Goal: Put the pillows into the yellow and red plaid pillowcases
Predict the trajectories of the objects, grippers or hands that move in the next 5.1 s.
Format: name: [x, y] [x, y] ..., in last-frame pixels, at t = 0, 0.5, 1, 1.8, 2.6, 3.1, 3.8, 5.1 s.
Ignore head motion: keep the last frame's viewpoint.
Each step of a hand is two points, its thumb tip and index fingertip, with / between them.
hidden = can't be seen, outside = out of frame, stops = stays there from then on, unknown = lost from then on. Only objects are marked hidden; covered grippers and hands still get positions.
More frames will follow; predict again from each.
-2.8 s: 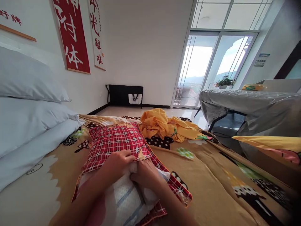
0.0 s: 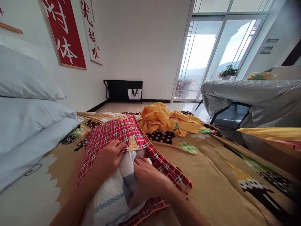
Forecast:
red plaid pillowcase: [118, 137] [114, 146] [113, 139] hidden [122, 130] [120, 140] [107, 141] [112, 148]
white, pink and blue patterned pillow: [122, 182] hidden hidden [123, 166] [139, 157] [157, 149] [129, 175] hidden
left hand: [123, 149]/[126, 150] [135, 170]/[139, 175] [128, 158]/[132, 158] unknown

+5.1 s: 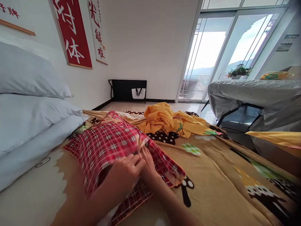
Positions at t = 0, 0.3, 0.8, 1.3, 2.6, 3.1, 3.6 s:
red plaid pillowcase: [115, 146] [111, 137] [112, 149] [115, 154] [112, 145] [118, 152] [112, 150]
white, pink and blue patterned pillow: hidden [133, 166] [122, 147] [123, 145] [142, 143] stops
left hand: [137, 169]/[141, 169] [131, 165]/[133, 144] [107, 147]/[117, 130] [108, 143]/[118, 130] [135, 170]/[122, 179] [109, 154]/[94, 168] [132, 191]/[114, 202]

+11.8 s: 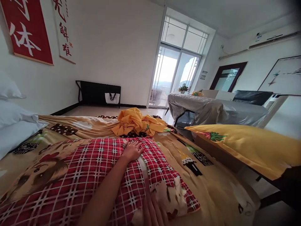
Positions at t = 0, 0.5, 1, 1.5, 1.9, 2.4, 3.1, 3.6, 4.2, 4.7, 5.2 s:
red plaid pillowcase: [101, 176] [101, 174] [98, 161] [104, 162] [105, 156] [104, 150] [103, 151] [104, 151] [103, 152] stops

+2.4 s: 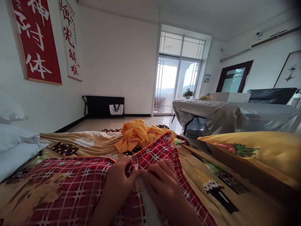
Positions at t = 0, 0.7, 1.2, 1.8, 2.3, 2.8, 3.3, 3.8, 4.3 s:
red plaid pillowcase: [96, 188] [96, 189] [98, 189] [96, 189] [93, 191] [94, 191] [90, 194] [91, 194] [94, 194]
left hand: [137, 164]/[132, 172] [139, 166]/[139, 178] [141, 173]/[139, 182] [138, 170]/[147, 171] [138, 168]/[143, 174] [133, 158]/[136, 160] [131, 158]/[132, 157] [128, 156]/[129, 153] [131, 155]/[132, 155]
right hand: [145, 175]/[141, 175] [143, 171]/[140, 173] [145, 177]/[144, 180] [144, 174]/[142, 178] [142, 173]/[142, 177] [145, 172]/[144, 181] [149, 181]/[149, 177] [153, 190]/[154, 198] [144, 202]/[142, 208]

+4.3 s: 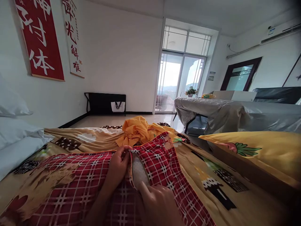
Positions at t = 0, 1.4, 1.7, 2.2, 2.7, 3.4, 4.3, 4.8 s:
red plaid pillowcase: [95, 186] [94, 187] [93, 188] [96, 189] [96, 188] [98, 188] [100, 189] [100, 188]
left hand: [131, 151]/[133, 151] [144, 165]/[149, 167] [142, 162]/[149, 163] [133, 154]/[138, 152] [135, 163]/[149, 154] [141, 162]/[150, 163] [135, 161]/[147, 155] [149, 181]/[159, 182]
right hand: [143, 195]/[141, 201] [149, 171]/[144, 167] [152, 170]/[147, 172] [150, 176]/[149, 185] [151, 171]/[150, 177] [149, 168]/[147, 174] [149, 181]/[152, 189] [153, 176]/[156, 187]

